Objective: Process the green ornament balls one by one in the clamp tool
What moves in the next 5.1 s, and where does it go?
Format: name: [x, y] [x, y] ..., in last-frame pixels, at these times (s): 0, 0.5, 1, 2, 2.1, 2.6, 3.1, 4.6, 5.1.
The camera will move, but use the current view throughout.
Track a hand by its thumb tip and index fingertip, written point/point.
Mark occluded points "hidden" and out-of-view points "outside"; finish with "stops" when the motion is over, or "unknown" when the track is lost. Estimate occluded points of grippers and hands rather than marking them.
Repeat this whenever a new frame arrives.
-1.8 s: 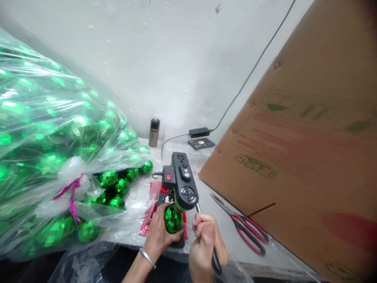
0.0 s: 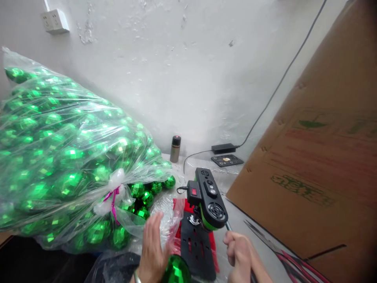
green faceted ornament ball: hidden [150, 196] [176, 227] [191, 241] [188, 233] [190, 234] [196, 241] [199, 244] [199, 244]
black lever handle of the clamp tool: [243, 260] [245, 267] [251, 262] [253, 268] [253, 268] [253, 269] [255, 263] [250, 276] [247, 276]
left hand: [167, 233]/[163, 215] [153, 201]/[148, 188] [173, 225]/[169, 213] [194, 250]/[185, 222] [191, 241]/[181, 217] [193, 244]/[185, 219] [199, 252]/[190, 223] [204, 257]/[194, 226] [204, 258]/[194, 226]
right hand: [240, 237]/[229, 260] [238, 241]/[228, 262] [243, 233]/[233, 259] [241, 234]/[232, 257] [241, 235]/[232, 256] [242, 236]/[232, 258] [243, 230]/[235, 255] [242, 247]/[228, 264] [240, 249]/[226, 264]

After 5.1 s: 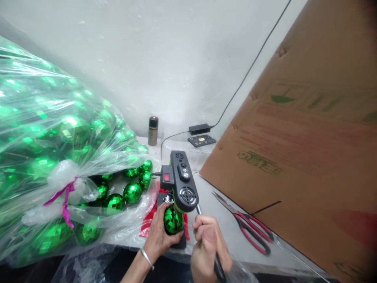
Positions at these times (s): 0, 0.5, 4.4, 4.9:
green faceted ornament ball: hidden hidden [120, 196] [152, 236]
black lever handle of the clamp tool: [211, 251] [210, 246] [217, 240] [217, 240]
left hand: [178, 230]/[170, 204] [178, 231]/[170, 204] [128, 200]/[119, 184] [145, 229]/[153, 223]
right hand: [207, 227]/[194, 242] [209, 224]/[196, 245] outside [184, 279]/[178, 265]

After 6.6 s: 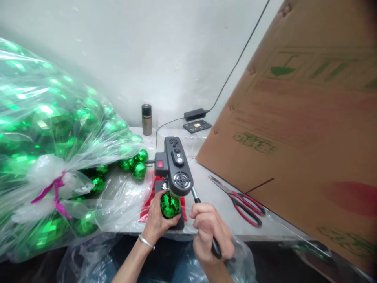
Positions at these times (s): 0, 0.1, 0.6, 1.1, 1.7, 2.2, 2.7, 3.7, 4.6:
green faceted ornament ball: [171, 204] [170, 204] [171, 205] [171, 205] [173, 203] [173, 202] [161, 240] hidden hidden
green faceted ornament ball: hidden hidden hidden hidden hidden hidden hidden [154, 205] [168, 201]
black lever handle of the clamp tool: [209, 231] [208, 231] [209, 233] [209, 233] [207, 231] [196, 226] [208, 224] [212, 219] [211, 225]
left hand: [177, 213]/[165, 192] [176, 213]/[165, 192] [176, 213]/[166, 191] [176, 213]/[166, 192] [176, 212]/[167, 192] [178, 211]/[168, 191] [152, 229]/[146, 212] [150, 205]/[146, 192] [173, 211]/[161, 190]
right hand: [199, 217]/[189, 228] [199, 218]/[188, 228] [201, 219]/[191, 232] [202, 218]/[191, 231] [204, 216]/[191, 232] [197, 222]/[184, 231] [203, 206]/[193, 226] [203, 200]/[196, 225] [201, 208]/[192, 223]

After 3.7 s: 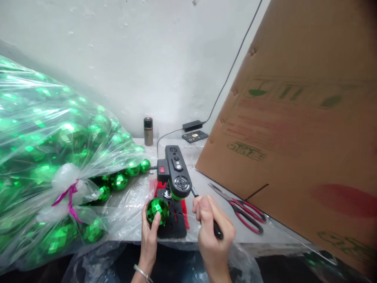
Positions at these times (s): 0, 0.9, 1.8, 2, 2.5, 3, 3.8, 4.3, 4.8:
green faceted ornament ball: [157, 212] [171, 209] [167, 207] [171, 212] [173, 214] [174, 214] [174, 214] [175, 213] [176, 211]
black lever handle of the clamp tool: [210, 218] [209, 224] [209, 221] [210, 223] [209, 229] [207, 230] [208, 231] [206, 228] [199, 227]
left hand: [154, 212]/[150, 200] [176, 219]/[164, 198] [171, 215]/[159, 197] [173, 220]/[163, 200] [179, 222]/[169, 201] [178, 223]/[170, 201] stops
right hand: [201, 200]/[196, 223] [200, 208]/[192, 222] [200, 204]/[198, 225] [200, 206]/[197, 223] [201, 215]/[195, 230] [203, 213]/[193, 232] [204, 218]/[193, 235] [202, 215]/[193, 233] [196, 223]/[187, 235]

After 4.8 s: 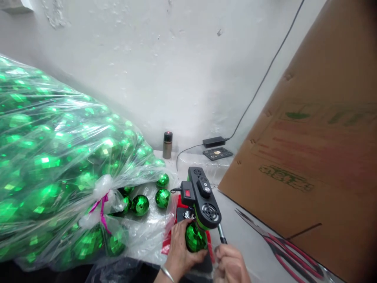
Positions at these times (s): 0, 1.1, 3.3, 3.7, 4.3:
green faceted ornament ball: [140, 205] [147, 209] hidden hidden hidden
green faceted ornament ball: hidden hidden hidden [143, 189] [153, 227]
black lever handle of the clamp tool: [232, 267] [240, 266] [244, 258] stops
left hand: [199, 250]/[191, 222] [153, 204]/[143, 199] [147, 194]/[139, 184] [153, 196]/[147, 181] [151, 225]/[144, 205]
right hand: [229, 261]/[217, 273] [233, 247]/[224, 260] unknown

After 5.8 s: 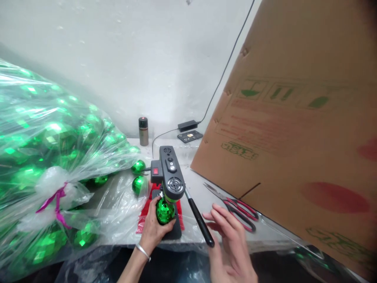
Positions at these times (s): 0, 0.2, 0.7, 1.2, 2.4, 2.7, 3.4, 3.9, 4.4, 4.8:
black lever handle of the clamp tool: [201, 222] [201, 222] [203, 220] [204, 221] [204, 222] [205, 222] [205, 220] [203, 225] [201, 229] [202, 231]
left hand: [171, 218]/[160, 197] [172, 218]/[160, 197] [172, 222]/[162, 200] [171, 221]/[158, 198] [169, 221]/[157, 201] [172, 221]/[159, 202] [172, 223]/[161, 201] [173, 222]/[164, 199] [173, 224]/[164, 200] [173, 226]/[164, 201]
right hand: [206, 229]/[205, 211] [192, 226]/[195, 202] [197, 214]/[188, 211] [195, 213]/[188, 210] [196, 215]/[188, 213] [196, 216]/[188, 213] [196, 214]/[189, 211] [196, 214]/[189, 220] [195, 218]/[188, 232] [196, 220]/[187, 234]

